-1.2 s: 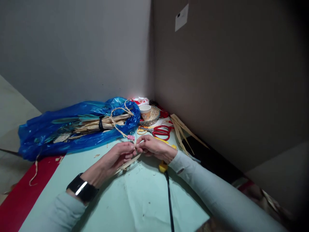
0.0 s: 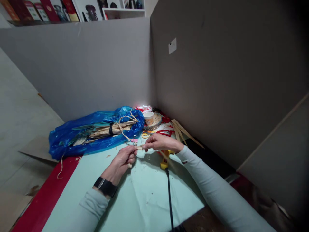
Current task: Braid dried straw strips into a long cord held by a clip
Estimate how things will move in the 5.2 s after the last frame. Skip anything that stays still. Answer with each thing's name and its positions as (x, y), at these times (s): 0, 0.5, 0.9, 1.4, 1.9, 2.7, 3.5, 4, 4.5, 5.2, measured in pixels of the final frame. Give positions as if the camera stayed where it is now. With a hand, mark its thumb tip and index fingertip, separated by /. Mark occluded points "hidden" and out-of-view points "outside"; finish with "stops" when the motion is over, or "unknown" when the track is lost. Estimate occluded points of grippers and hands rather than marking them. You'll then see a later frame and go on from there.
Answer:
left hand: (137, 145)/(139, 147) (138, 150)/(134, 157) (137, 152)/(136, 156) (136, 153)/(135, 154) (136, 157)/(136, 157) (134, 154)/(135, 158) (138, 154)/(138, 162) (136, 154)/(136, 158) (137, 156)/(136, 156) (139, 164)/(143, 167)
right hand: (142, 149)/(148, 153) (141, 151)/(141, 155) (137, 162)/(136, 163) (135, 151)/(136, 153) (137, 155)/(138, 161) (136, 152)/(136, 157) (138, 161)/(137, 161) (138, 149)/(137, 150) (135, 156)/(136, 162) (136, 155)/(137, 158)

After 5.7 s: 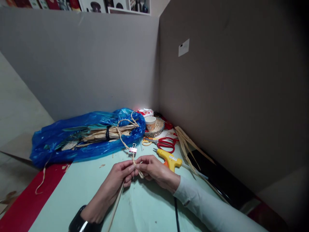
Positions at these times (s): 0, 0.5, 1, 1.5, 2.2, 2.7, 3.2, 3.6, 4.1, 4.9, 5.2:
dried straw strip: hidden hidden hidden (182, 135) (182, 142) (146, 149) (139, 169) (137, 168) (139, 166) (132, 166) (135, 166)
left hand: (141, 166)/(139, 169) (138, 167)/(133, 172) (139, 166)/(133, 173) (139, 166)/(133, 173) (138, 165)/(132, 172) (137, 165)/(133, 170) (136, 167)/(135, 169) stops
right hand: (136, 167)/(136, 168) (142, 169)/(141, 172) (170, 137)/(168, 138) (185, 136)/(183, 137) (176, 120)/(168, 125) (147, 157)/(141, 148) (148, 172)/(146, 177) (142, 166)/(148, 179) (147, 174)/(145, 172) (145, 179)/(138, 175) (140, 164)/(143, 176)

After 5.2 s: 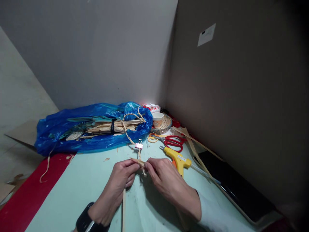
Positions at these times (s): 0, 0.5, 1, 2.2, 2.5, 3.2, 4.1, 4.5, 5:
dried straw strip: (141, 164) (145, 165) (146, 167) (175, 224) (151, 213) outside (172, 220) (192, 221) (163, 222)
left hand: (143, 165)/(142, 166) (144, 165)/(143, 165) (144, 165)/(143, 164) (145, 164)/(143, 164) (145, 164)/(143, 165) (145, 170)/(143, 174) (144, 168)/(144, 172) (139, 170)/(140, 178) (139, 168)/(141, 176)
right hand: (148, 162)/(150, 175) (148, 164)/(151, 171) (149, 168)/(148, 169) (146, 170)/(145, 169) (148, 166)/(147, 161) (144, 181)/(144, 183) (140, 172)/(138, 181) (145, 172)/(143, 183) (145, 169)/(143, 179)

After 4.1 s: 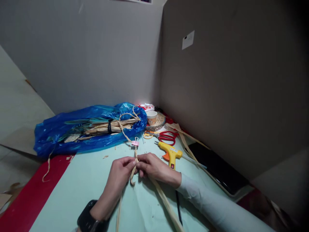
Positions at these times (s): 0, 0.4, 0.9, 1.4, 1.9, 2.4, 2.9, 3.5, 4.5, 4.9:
dried straw strip: (165, 201) (181, 199) (158, 204) (157, 207) (159, 204) (169, 206) hidden hidden hidden hidden
left hand: (139, 161)/(141, 165) (136, 163)/(137, 170) (136, 161)/(137, 169) (135, 162)/(134, 169) (139, 169)/(143, 171) (141, 160)/(140, 167) (141, 164)/(138, 175) (140, 160)/(140, 164) (136, 165)/(139, 170) (143, 176)/(146, 170)
right hand: (137, 164)/(135, 172) (141, 164)/(139, 173) (141, 162)/(139, 170) (140, 163)/(138, 169) (140, 161)/(139, 169) (138, 162)/(137, 172) (142, 167)/(144, 171) (139, 157)/(138, 162) (141, 163)/(141, 170) (140, 163)/(140, 169)

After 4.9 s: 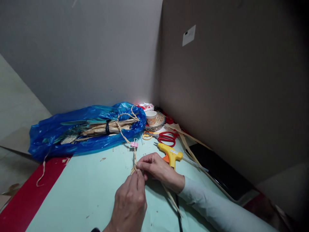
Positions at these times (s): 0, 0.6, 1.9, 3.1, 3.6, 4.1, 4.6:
dried straw strip: hidden hidden hidden (188, 148) (181, 135) (181, 133) (142, 153)
left hand: (141, 180)/(145, 174) (142, 171)/(141, 177) (139, 166)/(136, 169) (137, 166)/(135, 169) (138, 167)/(135, 168) (137, 165)/(134, 168) (136, 165)/(134, 167)
right hand: (138, 166)/(138, 173) (139, 169)/(138, 177) (140, 165)/(142, 174) (159, 144)/(157, 145) (182, 132)/(179, 134) (182, 115)/(175, 124) (151, 161)/(146, 155)

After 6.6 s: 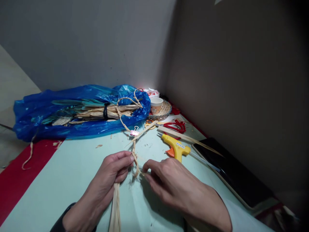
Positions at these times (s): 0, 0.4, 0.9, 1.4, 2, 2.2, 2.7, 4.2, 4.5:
dried straw strip: (139, 170) (150, 186) (140, 168) (156, 183) (168, 203) (165, 206) (168, 208) hidden hidden
left hand: (136, 158)/(133, 163) (137, 158)/(134, 163) (140, 160)/(139, 164) (139, 158)/(140, 159) (139, 162)/(140, 169) (137, 161)/(138, 170) (137, 170)/(140, 173) (143, 162)/(140, 169) (143, 160)/(141, 167)
right hand: (150, 177)/(152, 183) (147, 160)/(149, 162) (141, 175)/(136, 178) (136, 161)/(140, 162) (141, 160)/(145, 173) (142, 159)/(144, 174) (141, 161)/(148, 173) (147, 180)/(143, 178) (143, 182)/(137, 173)

